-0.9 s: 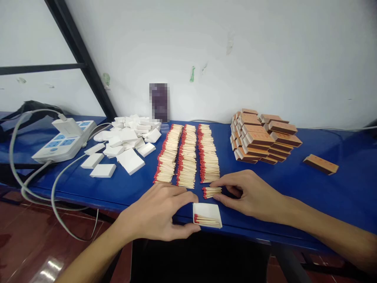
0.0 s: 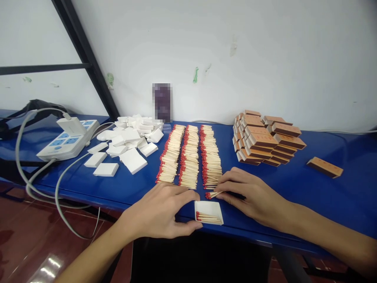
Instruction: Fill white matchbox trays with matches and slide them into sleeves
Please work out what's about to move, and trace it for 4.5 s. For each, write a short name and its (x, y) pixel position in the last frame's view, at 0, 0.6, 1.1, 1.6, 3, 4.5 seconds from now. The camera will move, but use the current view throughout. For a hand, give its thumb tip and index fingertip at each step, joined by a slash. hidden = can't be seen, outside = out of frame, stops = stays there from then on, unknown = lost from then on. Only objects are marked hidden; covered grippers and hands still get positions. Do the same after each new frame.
bunch of red-tipped matches: (214, 194) (215, 198) (217, 197) (216, 197) (213, 207) (207, 214)
right hand: (219, 193)/(215, 197) (221, 197)/(215, 199) (221, 195)/(217, 199) (223, 196)/(216, 202) (217, 206)/(212, 212) (221, 194)/(221, 200)

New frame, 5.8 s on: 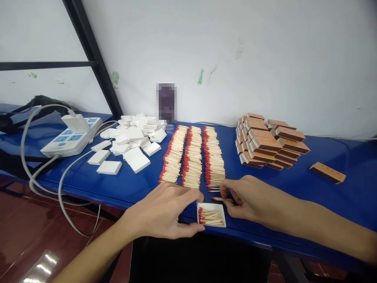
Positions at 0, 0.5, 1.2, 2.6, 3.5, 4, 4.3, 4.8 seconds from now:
small pinch of red-tipped matches: (220, 199) (211, 209) hidden hidden hidden hidden hidden hidden
right hand: (230, 202)/(226, 203) (222, 219)/(217, 218) (220, 214)/(220, 218) (222, 190)/(215, 188) (222, 189)/(214, 187) (222, 189)/(214, 187) (223, 189)/(214, 186) (221, 187)/(213, 183)

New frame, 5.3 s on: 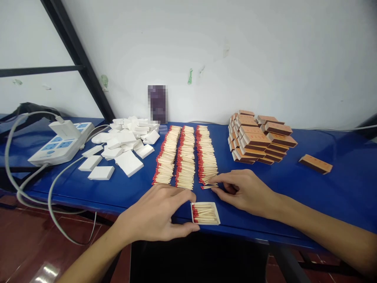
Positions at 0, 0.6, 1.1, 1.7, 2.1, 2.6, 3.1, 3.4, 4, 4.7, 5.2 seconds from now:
bunch of red-tipped matches: (209, 186) (209, 188) (209, 192) (209, 192) (209, 192) (208, 192) (208, 191) (209, 192) (210, 191) (208, 190) (211, 194)
right hand: (214, 187)/(207, 185) (214, 189)/(209, 190) (215, 193)/(211, 195) (213, 191)/(212, 196) (218, 192)/(212, 193) (218, 191)/(218, 196) (217, 193)/(212, 196) (217, 196)/(211, 200) (216, 193)/(216, 200) (213, 193)/(211, 199) (215, 186)/(210, 188)

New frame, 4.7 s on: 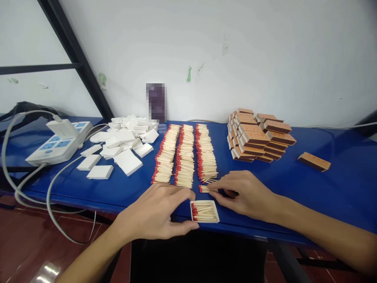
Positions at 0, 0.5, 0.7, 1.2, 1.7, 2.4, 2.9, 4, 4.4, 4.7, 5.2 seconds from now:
right hand: (212, 192)/(210, 197) (214, 184)/(209, 186) (213, 183)/(208, 186) (215, 185)/(209, 187) (217, 183)/(212, 185) (214, 181)/(203, 182) (212, 181)/(209, 185) (212, 182)/(212, 188) (212, 185)/(208, 188) stops

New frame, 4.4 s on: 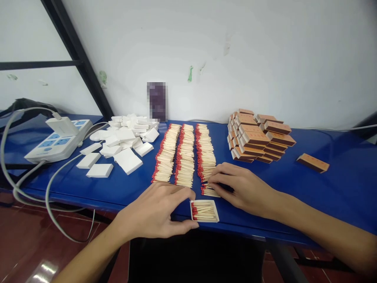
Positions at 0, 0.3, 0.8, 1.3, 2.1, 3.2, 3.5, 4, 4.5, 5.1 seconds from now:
right hand: (212, 185)/(208, 187) (212, 184)/(207, 186) (213, 185)/(207, 188) (213, 186)/(207, 190) (215, 188)/(207, 188) (218, 189)/(210, 189) (222, 184)/(210, 188) (220, 178)/(210, 184) (217, 180)/(204, 183) (215, 180)/(204, 182)

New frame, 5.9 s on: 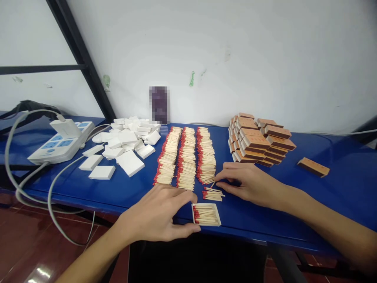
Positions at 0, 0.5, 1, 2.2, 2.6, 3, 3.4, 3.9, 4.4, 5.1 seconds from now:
right hand: (218, 182)/(214, 185) (214, 180)/(213, 185) (209, 181)/(203, 177) (204, 181)/(201, 181) (208, 182)/(201, 175) (215, 175)/(210, 173) (213, 173)/(210, 175) (209, 175)/(210, 177) (207, 180)/(209, 184) (215, 197)/(215, 204)

